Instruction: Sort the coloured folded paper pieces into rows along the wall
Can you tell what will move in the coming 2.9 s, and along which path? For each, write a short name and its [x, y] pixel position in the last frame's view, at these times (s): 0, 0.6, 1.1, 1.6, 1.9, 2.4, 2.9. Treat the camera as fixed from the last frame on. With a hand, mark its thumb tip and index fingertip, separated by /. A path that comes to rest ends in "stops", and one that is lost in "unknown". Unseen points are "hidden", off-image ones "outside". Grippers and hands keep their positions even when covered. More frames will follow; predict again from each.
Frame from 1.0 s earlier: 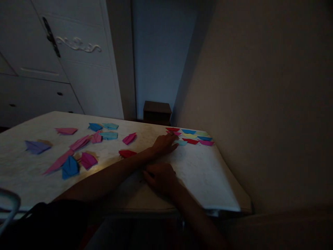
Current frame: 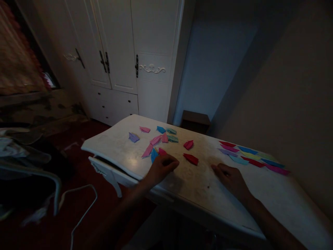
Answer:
pink paper boat: [148, 151] [148, 151] [148, 151] [146, 152] [146, 153] [148, 143] [227, 150]
light pink folded paper piece: [156, 140] [156, 140] [151, 138] stops
right hand: [213, 166]/[220, 178] [163, 139]/[161, 136] [157, 136]/[154, 133] [151, 148]/[144, 147] [151, 149]/[148, 152] [152, 143]/[152, 143] [232, 151]/[226, 149]

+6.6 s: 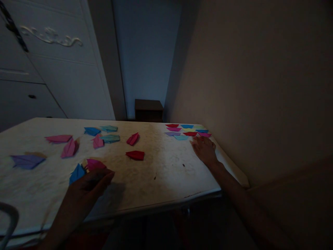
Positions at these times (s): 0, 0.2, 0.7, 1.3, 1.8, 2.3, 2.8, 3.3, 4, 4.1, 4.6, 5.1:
blue folded paper piece: [78, 174] [78, 174] [78, 174] [78, 174] [76, 176] [67, 182] [143, 153] [212, 145] [213, 149] [214, 149] [216, 148] [218, 148]
right hand: [194, 143]/[194, 138] [194, 143]/[195, 139] [190, 145]/[189, 144] [125, 190]/[134, 195] [116, 194]/[125, 198] [134, 190]/[141, 195] [168, 181]/[169, 187] [177, 178]/[172, 177] [173, 182]/[170, 180] [174, 183]/[171, 182] [174, 180]/[170, 176] [175, 182]/[172, 182]

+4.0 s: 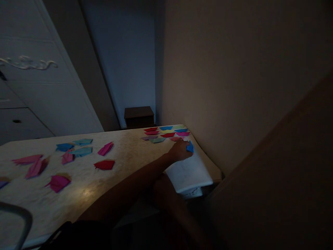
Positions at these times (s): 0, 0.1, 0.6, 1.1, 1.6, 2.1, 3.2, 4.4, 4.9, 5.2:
red folded paper piece: [105, 165] [105, 165] [105, 165] [105, 165] [105, 165] [105, 165] [107, 161] [177, 147] [180, 145] [180, 144]
left hand: [192, 154]/[190, 150] [192, 155]/[191, 152] [198, 153]/[195, 147] [198, 153]/[196, 142] [183, 156]/[183, 147] [117, 195]/[123, 192] [64, 203]/[46, 221] [73, 193]/[62, 211] unknown
right hand: [140, 188]/[139, 186] [141, 189]/[140, 188] [143, 186]/[140, 182] [142, 188]/[141, 188] [144, 187]/[148, 198] [139, 184]/[138, 189] [102, 167]/[106, 163] [175, 154]/[175, 147] [175, 153]/[177, 146] [176, 152]/[178, 142]

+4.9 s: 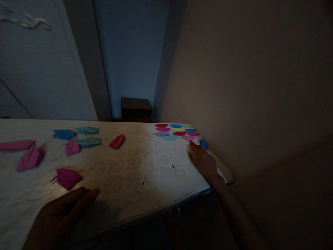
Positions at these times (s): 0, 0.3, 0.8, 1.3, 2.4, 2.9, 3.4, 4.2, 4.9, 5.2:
magenta folded paper piece: [68, 178] [68, 178] [68, 178] [68, 178] [124, 155] [184, 148] [187, 147] stops
right hand: [190, 152]/[190, 145] [191, 152]/[193, 142] [190, 155]/[189, 154] [155, 172]/[163, 182] [153, 179]/[160, 186] [162, 184]/[168, 194] [162, 183]/[168, 193] [161, 182]/[167, 192] [163, 180]/[168, 190] [164, 178]/[169, 190]

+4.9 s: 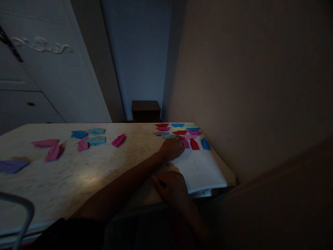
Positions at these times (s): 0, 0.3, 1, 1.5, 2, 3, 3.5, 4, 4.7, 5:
deep pink folded paper piece: [119, 140] [119, 140] [119, 140] [120, 141] [124, 144] [175, 147] [173, 142] [176, 145] stops
left hand: [184, 147]/[184, 142] [172, 151]/[174, 147] [74, 180]/[85, 178] [51, 176]/[67, 175] [52, 176]/[67, 174] [60, 172]/[68, 169] stops
right hand: [153, 176]/[159, 187] [154, 175]/[160, 187] [149, 157]/[158, 167] [116, 147]/[119, 139] [121, 151]/[121, 136] [174, 154]/[171, 143] [168, 156]/[170, 143] [176, 155]/[180, 143] [169, 148]/[168, 140] unknown

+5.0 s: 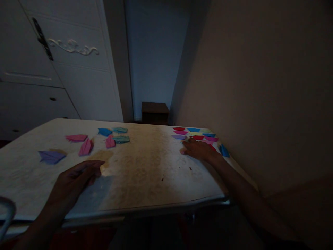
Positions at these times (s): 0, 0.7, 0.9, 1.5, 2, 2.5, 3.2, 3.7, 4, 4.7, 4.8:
light pink folded paper piece: [85, 147] [85, 147] [85, 147] [85, 147] [84, 147] [89, 147] [159, 150] [184, 149] [184, 151] [188, 151] [188, 151]
left hand: [100, 165]/[102, 165] [100, 165]/[101, 165] [101, 165]/[101, 165] [103, 165]/[104, 165] [85, 152]/[79, 150] [90, 152]/[85, 149] [158, 159]/[157, 154] [189, 156]/[180, 156] [184, 158]/[182, 144] [189, 156]/[188, 149] [187, 157]/[186, 148]

